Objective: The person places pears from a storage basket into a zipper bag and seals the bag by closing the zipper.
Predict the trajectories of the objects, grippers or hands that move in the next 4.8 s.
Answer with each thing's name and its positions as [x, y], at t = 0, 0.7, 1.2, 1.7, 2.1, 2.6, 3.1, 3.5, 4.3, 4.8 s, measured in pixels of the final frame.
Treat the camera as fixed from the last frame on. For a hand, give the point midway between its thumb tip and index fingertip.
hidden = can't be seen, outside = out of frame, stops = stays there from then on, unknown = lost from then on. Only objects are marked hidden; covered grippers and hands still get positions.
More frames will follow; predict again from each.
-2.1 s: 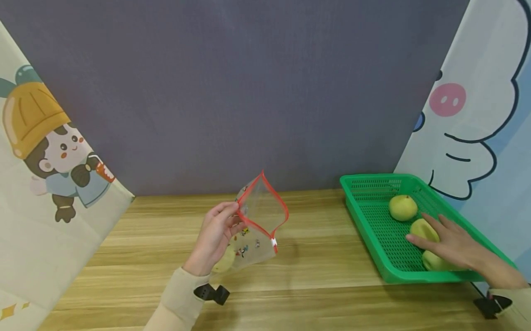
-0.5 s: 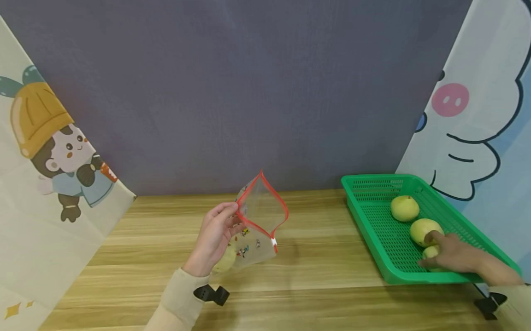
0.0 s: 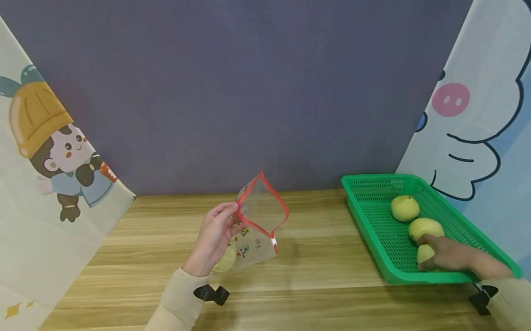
pale yellow pear: [431, 257] [432, 250] [430, 242] [423, 233] [416, 227] [410, 225] [404, 219] [395, 213] [367, 201] [348, 196]
right hand: [422, 257] [422, 242] [421, 231] [415, 220] [408, 214] [404, 212] [397, 208] [389, 202] [360, 191] [342, 188]

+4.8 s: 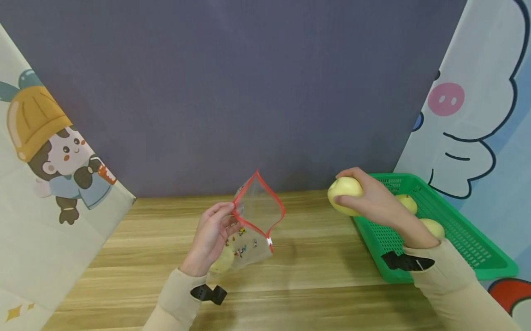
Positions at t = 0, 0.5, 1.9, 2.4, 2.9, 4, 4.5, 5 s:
pale yellow pear: [346, 196] [332, 194] [305, 191] [296, 193] [283, 195] [263, 200] [259, 204] [256, 207]
right hand: [339, 188] [327, 187] [300, 185] [290, 187] [279, 190] [257, 198] [252, 201] [249, 204]

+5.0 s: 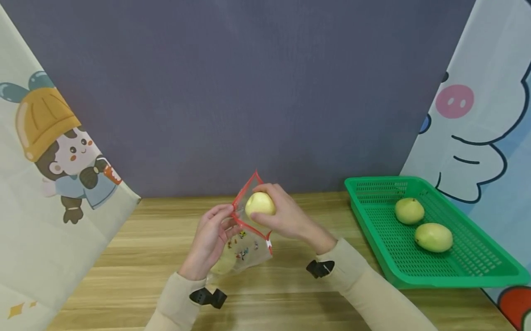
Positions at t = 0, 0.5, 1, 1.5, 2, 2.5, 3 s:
pale yellow pear: [261, 208] [258, 208] [246, 246] [235, 243] stops
right hand: [253, 205] [251, 204] [251, 200] [259, 198] [274, 195] [287, 192] [301, 187]

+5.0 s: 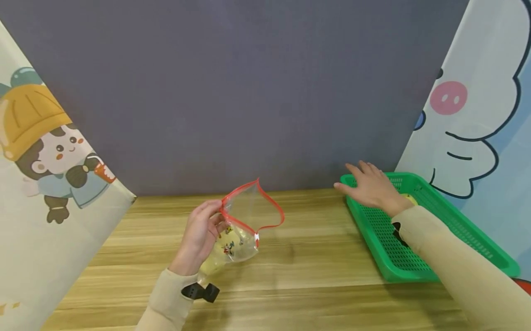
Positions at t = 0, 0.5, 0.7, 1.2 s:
right hand: [345, 175] [358, 181] [364, 181] [376, 182]

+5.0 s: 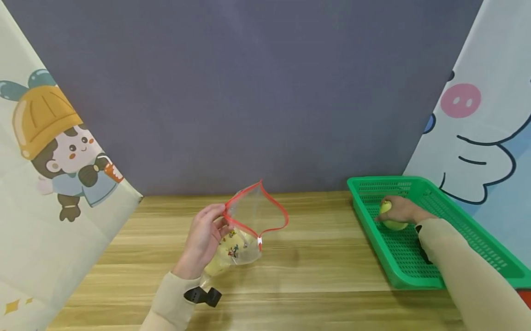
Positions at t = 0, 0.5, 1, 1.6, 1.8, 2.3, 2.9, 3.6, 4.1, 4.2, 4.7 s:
clear zipper bag with red seal: [243, 234] [223, 257] [222, 258] [224, 257] [225, 257] [243, 240] [238, 242] [224, 256] stops
pale yellow pear: [232, 244] [210, 267] [209, 268] [210, 268] [212, 268] [232, 250] [226, 253] [211, 267] stops
yellow pear with dark stem: [394, 215] [402, 240] [400, 235] [395, 225] [391, 221] [381, 194] [368, 195] [343, 215] [325, 218] [322, 220] [309, 225]
left hand: [226, 209] [209, 227] [208, 228] [208, 228] [211, 227] [225, 214] [221, 214] [209, 225] stops
right hand: [384, 214] [391, 233] [392, 226] [389, 217] [382, 212] [371, 190] [357, 190] [332, 208] [314, 213] [311, 215] [299, 219]

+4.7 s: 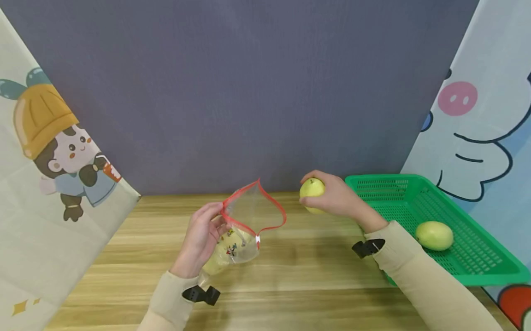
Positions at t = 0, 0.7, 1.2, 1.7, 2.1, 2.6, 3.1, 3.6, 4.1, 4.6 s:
yellow pear with dark stem: [314, 196] [301, 200] [287, 200] [277, 201] [269, 202] [261, 207] [258, 212] [254, 221] [249, 251] [249, 251]
right hand: [303, 193] [290, 196] [277, 197] [265, 200] [258, 202] [249, 208] [245, 211] [243, 219] [247, 214] [259, 210]

